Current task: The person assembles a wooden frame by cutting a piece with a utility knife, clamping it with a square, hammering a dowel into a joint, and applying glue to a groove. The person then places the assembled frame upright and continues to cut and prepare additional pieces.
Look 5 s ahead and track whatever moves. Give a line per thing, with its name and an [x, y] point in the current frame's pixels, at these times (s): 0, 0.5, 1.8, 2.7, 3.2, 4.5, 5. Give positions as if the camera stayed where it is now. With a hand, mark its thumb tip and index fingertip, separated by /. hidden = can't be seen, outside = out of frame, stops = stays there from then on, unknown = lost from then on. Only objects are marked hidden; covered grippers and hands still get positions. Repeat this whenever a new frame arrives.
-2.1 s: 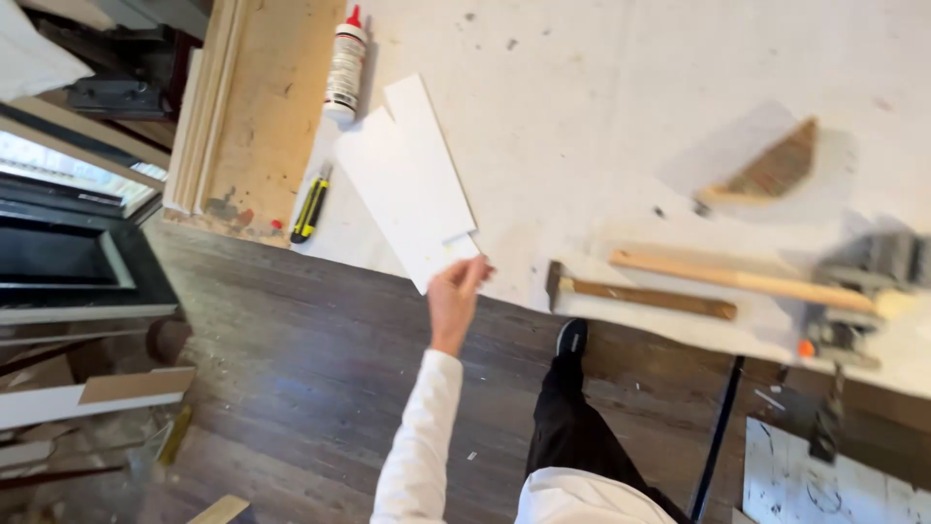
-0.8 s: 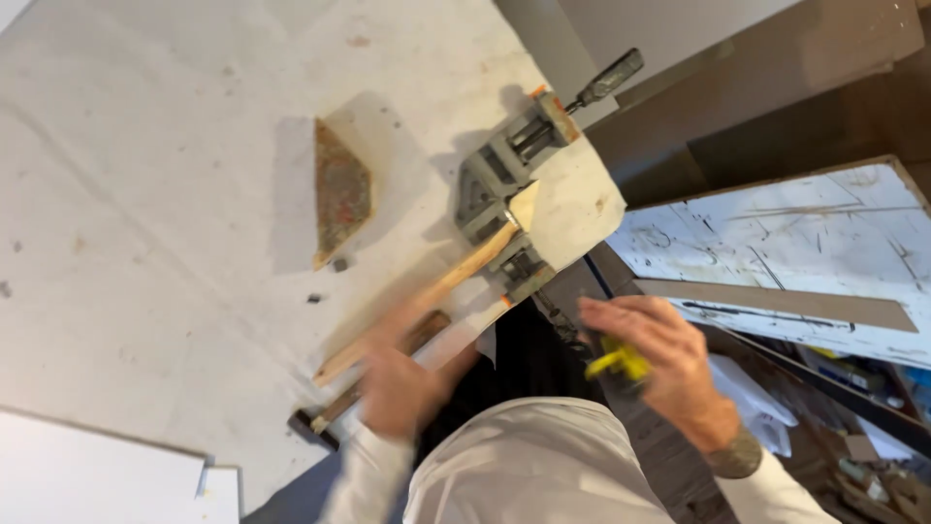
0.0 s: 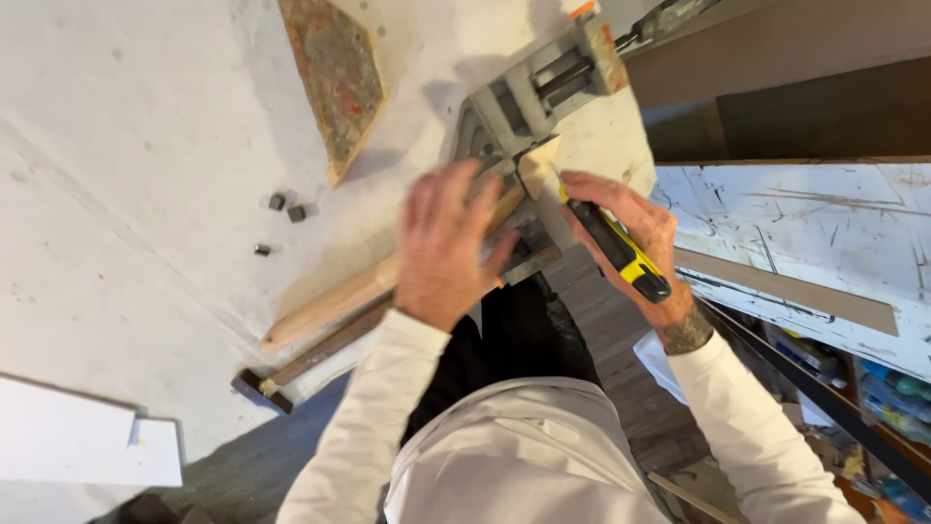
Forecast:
yellow and black utility knife: [611, 240] [577, 228] [575, 247] [591, 279] [804, 379] [835, 456] [739, 460]
left hand: [486, 210]/[464, 167] [511, 231]/[488, 212] [510, 230]/[487, 211] [511, 232]/[487, 211] [687, 337]/[672, 326] [719, 370]/[704, 370] [683, 355]/[675, 370]
right hand: [561, 212]/[566, 187] [551, 194]/[551, 177] [551, 217]/[542, 193] [563, 224]/[553, 204] [714, 345]/[716, 318] [778, 442]/[750, 386] [682, 434]/[650, 388]

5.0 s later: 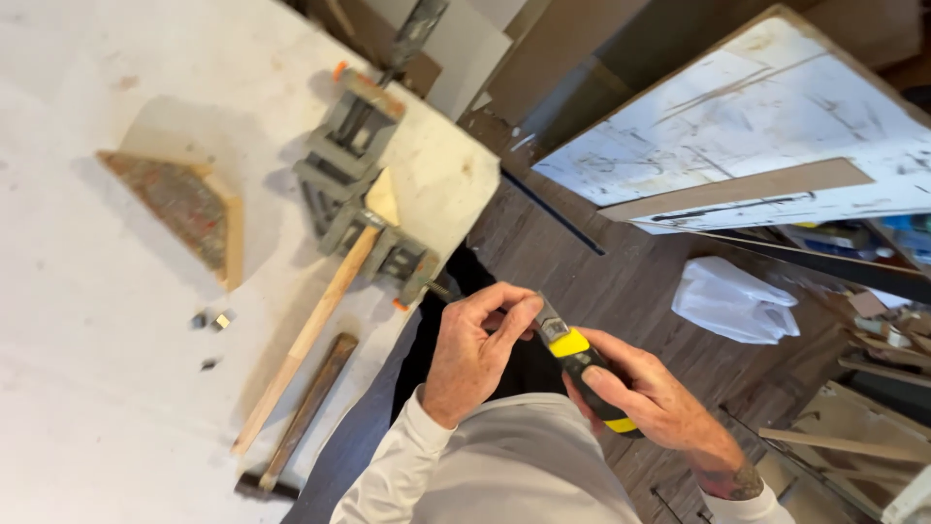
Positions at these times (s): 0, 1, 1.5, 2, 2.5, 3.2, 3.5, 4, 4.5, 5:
yellow and black utility knife: [585, 373] [426, 217] [419, 205] [409, 201] [413, 203] [416, 204] [422, 214] [419, 212] [429, 213] [418, 199]
left hand: [532, 300]/[538, 316] [386, 249]/[357, 230] [385, 253]/[356, 232] [389, 254]/[359, 233] [391, 256]/[361, 234] [391, 255]/[362, 234] [387, 249]/[359, 231] [381, 244]/[351, 225] [386, 246]/[358, 226] [390, 253]/[362, 236]
right hand: [591, 372]/[560, 342] [423, 239]/[391, 208] [420, 234]/[386, 208] [415, 235]/[381, 212] [420, 236]/[387, 213] [419, 238]/[388, 213] [416, 234]/[384, 208] [410, 228]/[376, 203] [420, 232]/[392, 207] [416, 230]/[385, 205]

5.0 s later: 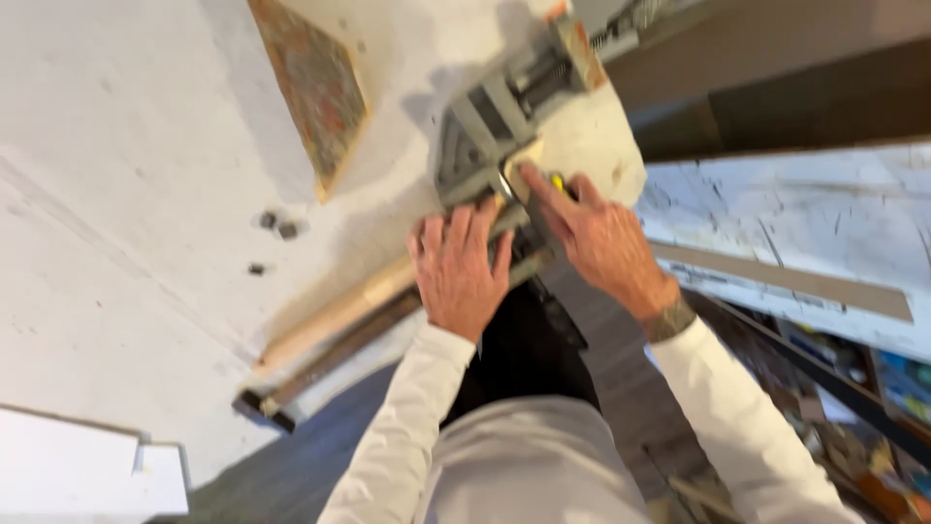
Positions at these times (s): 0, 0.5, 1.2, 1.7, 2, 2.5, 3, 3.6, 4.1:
yellow and black utility knife: [561, 186] [554, 181] [559, 180] [558, 193] [560, 202] [577, 221] [652, 235] [614, 390] outside
left hand: [511, 231]/[491, 202] [509, 233]/[491, 203] [513, 234]/[496, 202] [515, 234]/[498, 203] [515, 223]/[497, 192] [514, 232]/[496, 197] [580, 226]/[553, 173] [564, 340]/[551, 297] outside
right hand: [544, 216]/[521, 177] [538, 215]/[516, 178] [545, 218]/[517, 178] [549, 228]/[523, 192] [547, 218]/[520, 177] [572, 228]/[570, 174] [640, 245]/[629, 211] [606, 349]/[555, 356] outside/[264, 521]

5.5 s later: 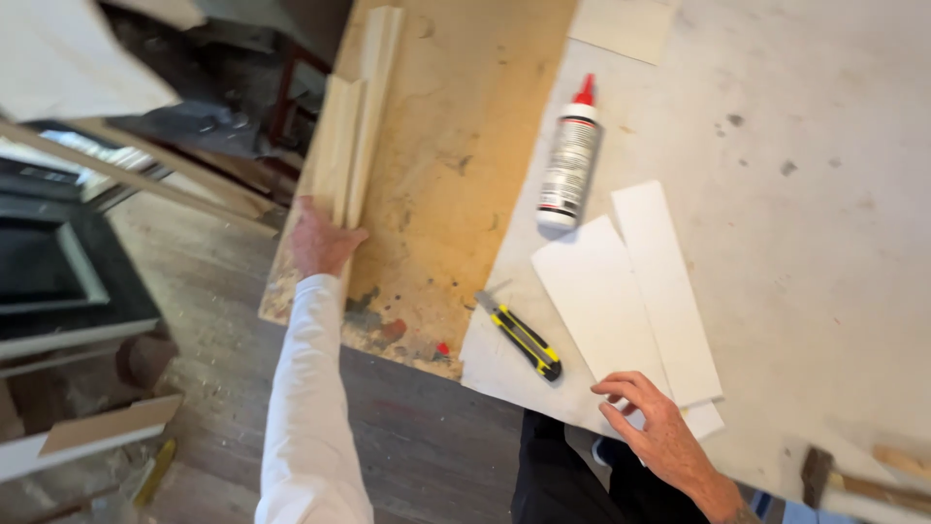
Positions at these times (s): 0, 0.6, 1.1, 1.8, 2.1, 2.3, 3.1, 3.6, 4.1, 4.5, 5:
long grooved wooden strip: hidden hidden [835, 198] outside outside outside [865, 405] outside outside outside outside
shorter grooved wooden strip: hidden hidden hidden [856, 248] outside outside outside outside outside outside outside
bunch of pale wooden strips: [349, 146] [458, 171] [815, 243] [851, 324] [881, 297] stops
left hand: [363, 231]/[311, 199] [453, 287]/[402, 252] [757, 332]/[716, 291] [858, 314]/[811, 286] outside outside [867, 446]/[854, 388] outside outside outside outside
right hand: [602, 407]/[590, 394] [698, 451]/[684, 432] [805, 277]/[803, 262] outside outside outside outside outside outside outside outside

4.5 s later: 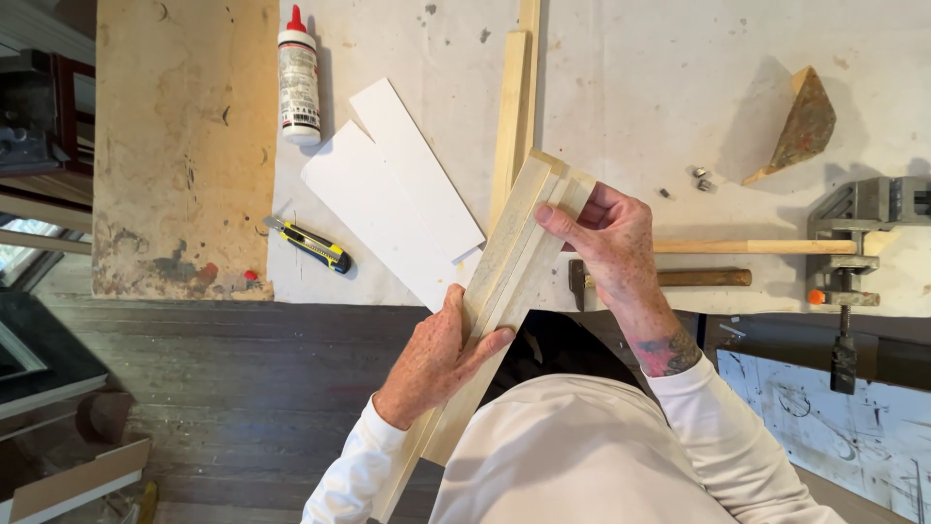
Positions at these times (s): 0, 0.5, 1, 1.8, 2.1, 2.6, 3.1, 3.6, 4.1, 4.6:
long grooved wooden strip: [457, 327] [477, 302] [486, 291] [488, 283] [486, 287] [484, 290] [483, 285] [477, 279] [405, 300] [341, 365]
shorter grooved wooden strip: [503, 317] [526, 288] [535, 282] [535, 270] [533, 272] [531, 275] [530, 268] [524, 264] [442, 287] [371, 354]
left hand: [508, 335]/[472, 322] [531, 308]/[505, 246] [541, 316]/[504, 256] [543, 306]/[503, 249] [541, 308]/[501, 254] [537, 313]/[499, 258] [535, 309]/[496, 254] [528, 302]/[492, 245] [462, 306]/[410, 260] [382, 381]/[335, 349]
right hand: [534, 207]/[549, 198] [523, 236]/[541, 220] [536, 232]/[565, 245] [532, 218]/[550, 224] [530, 215]/[546, 216] [527, 219]/[548, 225] [524, 215]/[560, 223] [526, 208]/[540, 181] [488, 148]/[491, 137] [322, 91]/[288, 81]

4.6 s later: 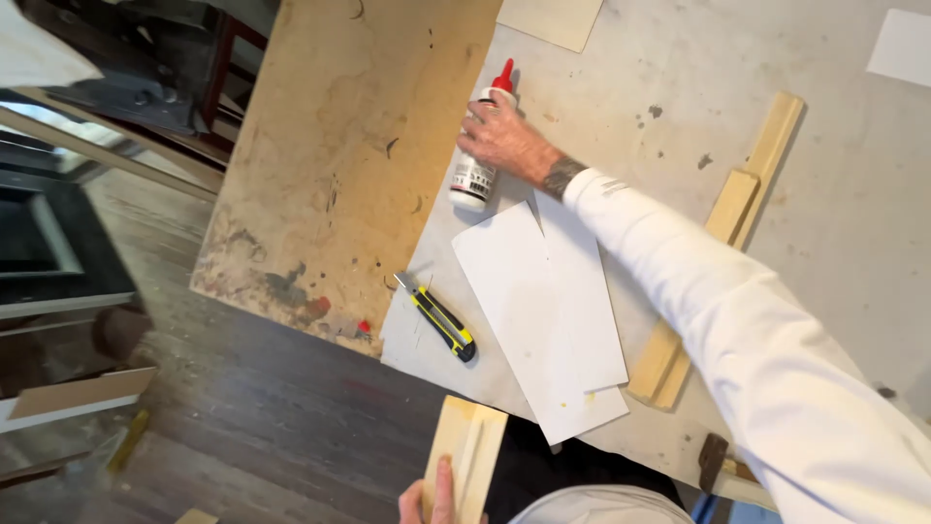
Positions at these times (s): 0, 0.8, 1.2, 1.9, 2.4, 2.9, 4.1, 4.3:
white glue bottle with red nozzle: [482, 146] [745, 205] outside outside outside outside [857, 292] [817, 291]
long grooved wooden strip: [442, 473] [485, 446] outside outside outside outside outside outside
shorter grooved wooden strip: [477, 473] [521, 456] outside outside outside outside outside outside
left hand: [479, 504]/[444, 458] [514, 492]/[503, 427] outside/[641, 518] outside outside outside outside outside
right hand: [494, 146]/[466, 127] [684, 230]/[710, 219] outside outside outside outside [846, 268]/[858, 268] [797, 275]/[817, 279]

